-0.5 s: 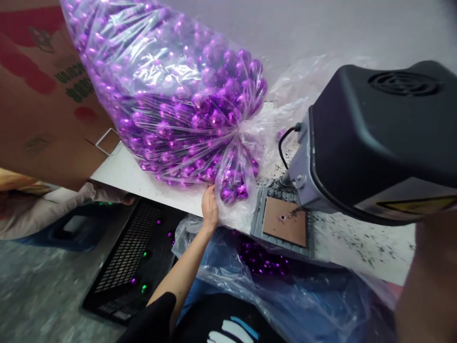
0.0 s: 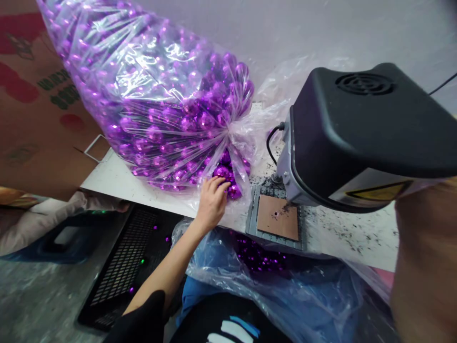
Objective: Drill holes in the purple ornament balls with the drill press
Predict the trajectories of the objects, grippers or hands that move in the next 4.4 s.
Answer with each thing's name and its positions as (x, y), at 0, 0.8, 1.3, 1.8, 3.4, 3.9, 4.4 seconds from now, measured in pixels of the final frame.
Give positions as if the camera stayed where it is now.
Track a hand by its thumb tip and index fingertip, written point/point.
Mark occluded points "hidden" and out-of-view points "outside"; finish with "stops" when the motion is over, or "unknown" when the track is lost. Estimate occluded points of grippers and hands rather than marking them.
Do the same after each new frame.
shiny purple ornament ball: (222, 176) (243, 201) (259, 208) (279, 210) (281, 213) stops
left hand: (225, 192)/(232, 184) (246, 213)/(244, 188) (265, 214)/(260, 199) (285, 219)/(283, 200) (287, 219)/(286, 209) stops

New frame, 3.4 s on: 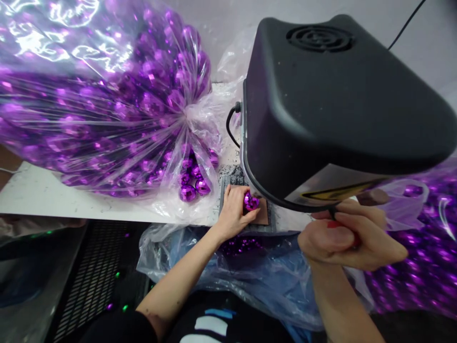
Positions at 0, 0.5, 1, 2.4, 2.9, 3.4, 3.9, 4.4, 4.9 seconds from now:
shiny purple ornament ball: (203, 188) (203, 188) (203, 188) (194, 177) (204, 144) (203, 141) (202, 142) (202, 174) (237, 202)
left hand: (256, 208)/(255, 198) (257, 208)/(255, 198) (256, 208)/(254, 197) (201, 181)/(195, 164) (211, 145)/(202, 132) (210, 140)/(199, 127) (210, 141)/(197, 129) (211, 179)/(204, 158) (245, 209)/(238, 190)

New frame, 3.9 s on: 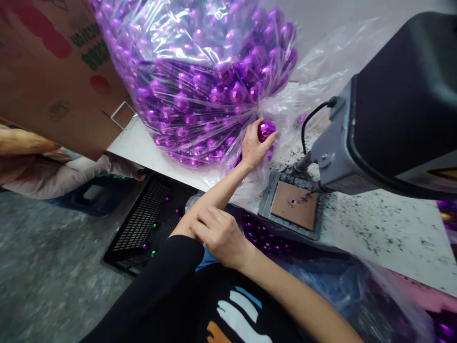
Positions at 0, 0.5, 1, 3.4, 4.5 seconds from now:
shiny purple ornament ball: (266, 131) (269, 156) (288, 193) (300, 199) (299, 198)
left hand: (275, 131)/(265, 118) (275, 162)/(271, 144) (294, 202)/(290, 183) (304, 205)/(303, 191) (305, 208)/(306, 197)
right hand: (194, 228)/(197, 230) (281, 247)/(276, 247) (415, 220)/outside outside unknown

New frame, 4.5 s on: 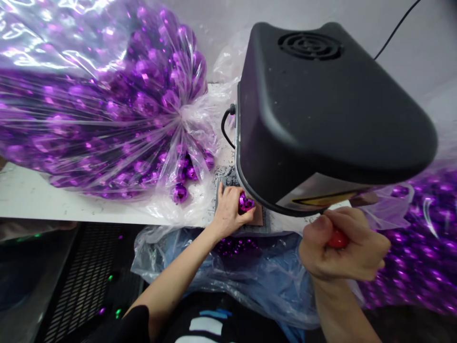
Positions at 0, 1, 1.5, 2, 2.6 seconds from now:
shiny purple ornament ball: (246, 202) (246, 203) (238, 250) hidden hidden
shiny purple ornament ball: (180, 193) (180, 193) (180, 193) (191, 189) (228, 201)
left hand: (254, 210)/(251, 198) (252, 207)/(249, 195) (237, 242)/(233, 213) (204, 198)/(195, 183) (233, 206)/(229, 190)

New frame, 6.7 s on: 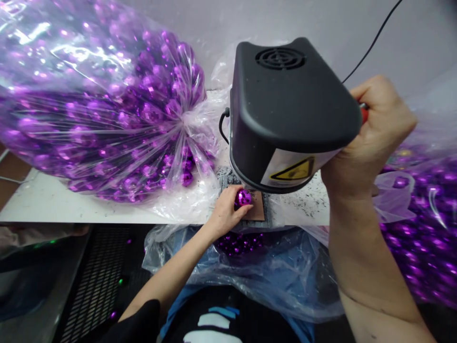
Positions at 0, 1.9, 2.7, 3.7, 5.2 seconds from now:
red-handled drill press lever: (363, 114) (353, 214) (360, 120) (357, 118) (363, 116)
left hand: (250, 203)/(246, 190) (252, 202)/(249, 191) (179, 168)/(172, 160) (168, 127)/(162, 124) unknown
right hand: (336, 90)/(334, 119) (324, 179)/(318, 175) (325, 105)/(321, 118) (324, 104)/(321, 119) (326, 102)/(326, 120)

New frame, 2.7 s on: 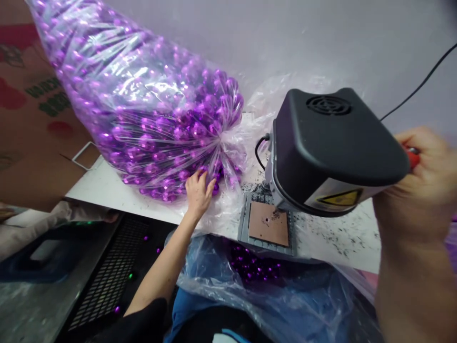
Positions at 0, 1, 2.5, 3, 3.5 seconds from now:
left hand: (211, 176)/(205, 168) (208, 140)/(203, 137) unknown
right hand: (372, 140)/(366, 151) (372, 140)/(367, 152) (374, 138)/(372, 153) (377, 131)/(379, 155) (378, 130)/(379, 154)

